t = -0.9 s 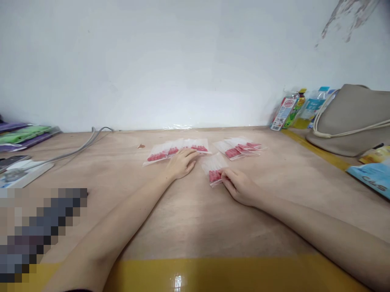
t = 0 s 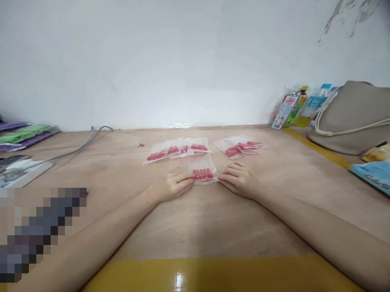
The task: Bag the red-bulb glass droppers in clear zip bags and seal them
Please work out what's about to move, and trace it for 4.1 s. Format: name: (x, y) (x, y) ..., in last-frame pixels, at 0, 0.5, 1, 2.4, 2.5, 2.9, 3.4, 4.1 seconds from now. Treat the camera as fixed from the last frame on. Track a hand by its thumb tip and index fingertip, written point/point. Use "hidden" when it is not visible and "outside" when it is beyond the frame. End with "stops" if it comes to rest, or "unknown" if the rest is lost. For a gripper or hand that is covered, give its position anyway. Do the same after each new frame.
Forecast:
left hand: (192, 186)/(197, 184) (191, 182)/(190, 184) (194, 181)/(196, 180) (191, 179)/(195, 177) (196, 180)/(201, 178) (199, 181)/(203, 181) (195, 178)/(198, 179) (189, 178)/(192, 180)
right hand: (220, 180)/(219, 180) (219, 179)/(221, 181) (199, 180)/(201, 182) (213, 175)/(215, 178) (210, 177)/(211, 179) (204, 179)/(206, 181) (210, 177)/(211, 179) (213, 178)/(211, 176)

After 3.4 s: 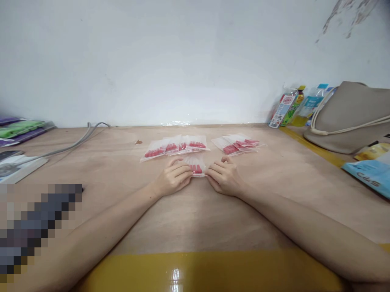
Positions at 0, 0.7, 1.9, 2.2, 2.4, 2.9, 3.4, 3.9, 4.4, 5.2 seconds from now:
clear zip bag of red-bulb droppers: (196, 165) (198, 166) (212, 146) (212, 146) (214, 150) (218, 143) stops
clear zip bag of red-bulb droppers: (227, 146) (227, 146) (228, 143) (233, 151) (232, 152) (223, 167) (199, 167) (199, 166) (198, 164) (201, 162)
left hand: (192, 175)/(196, 176) (187, 175)/(190, 177) (180, 159)/(181, 155) (182, 159)/(183, 153) (199, 164)/(204, 154) (214, 156)/(218, 149) (191, 184)/(195, 170) (189, 177)/(192, 177) (188, 174)/(187, 176) (204, 173)/(204, 174)
right hand: (207, 174)/(208, 176) (211, 175)/(208, 173) (220, 154)/(223, 147) (226, 162)/(228, 157) (227, 164)/(229, 162) (214, 180)/(216, 178) (200, 186)/(196, 169) (216, 172)/(214, 173) (214, 170)/(216, 173) (207, 171)/(209, 173)

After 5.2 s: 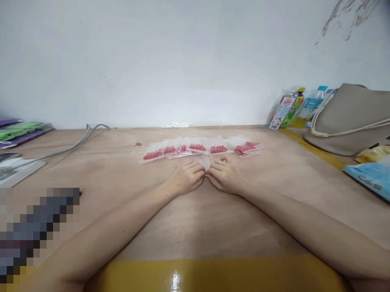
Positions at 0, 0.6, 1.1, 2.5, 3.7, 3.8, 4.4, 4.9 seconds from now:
clear zip bag of red-bulb droppers: (202, 165) (198, 166) (206, 166) (211, 145) stops
clear zip bag of red-bulb droppers: (239, 146) (239, 146) (239, 146) (239, 147) (199, 168) stops
left hand: (205, 175)/(204, 177) (191, 175)/(190, 176) (178, 173)/(174, 176) (182, 174)/(184, 174) (190, 181)/(194, 180) (189, 180)/(192, 180) (188, 179)/(190, 180) (200, 178)/(201, 179)
right hand: (208, 174)/(209, 176) (212, 172)/(215, 175) (223, 168)/(224, 169) (241, 152)/(241, 152) (215, 176)/(213, 175) (215, 175)/(216, 177) (215, 173)/(217, 177) (204, 177)/(206, 178)

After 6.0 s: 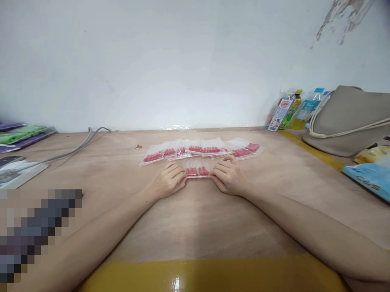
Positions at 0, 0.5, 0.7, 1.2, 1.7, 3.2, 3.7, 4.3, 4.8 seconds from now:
clear zip bag of red-bulb droppers: (197, 168) (196, 168) (197, 169) (202, 170) (173, 151) stops
clear zip bag of red-bulb droppers: (239, 150) (239, 150) (239, 150) (237, 150) (237, 161) (200, 173) (200, 171) (200, 169) (202, 168)
left hand: (188, 177)/(187, 179) (186, 177)/(179, 181) (186, 178)/(179, 181) (196, 182)/(201, 172) (171, 154)/(176, 154) (199, 189)/(200, 172) (196, 188)/(198, 178) (200, 182)/(203, 181) (203, 180)/(204, 182)
right hand: (212, 174)/(213, 177) (211, 175)/(213, 177) (212, 175)/(214, 178) (237, 160)/(232, 152) (241, 168)/(241, 170) (216, 188)/(210, 171) (217, 178)/(217, 180) (213, 177)/(213, 180) (207, 179)/(208, 181)

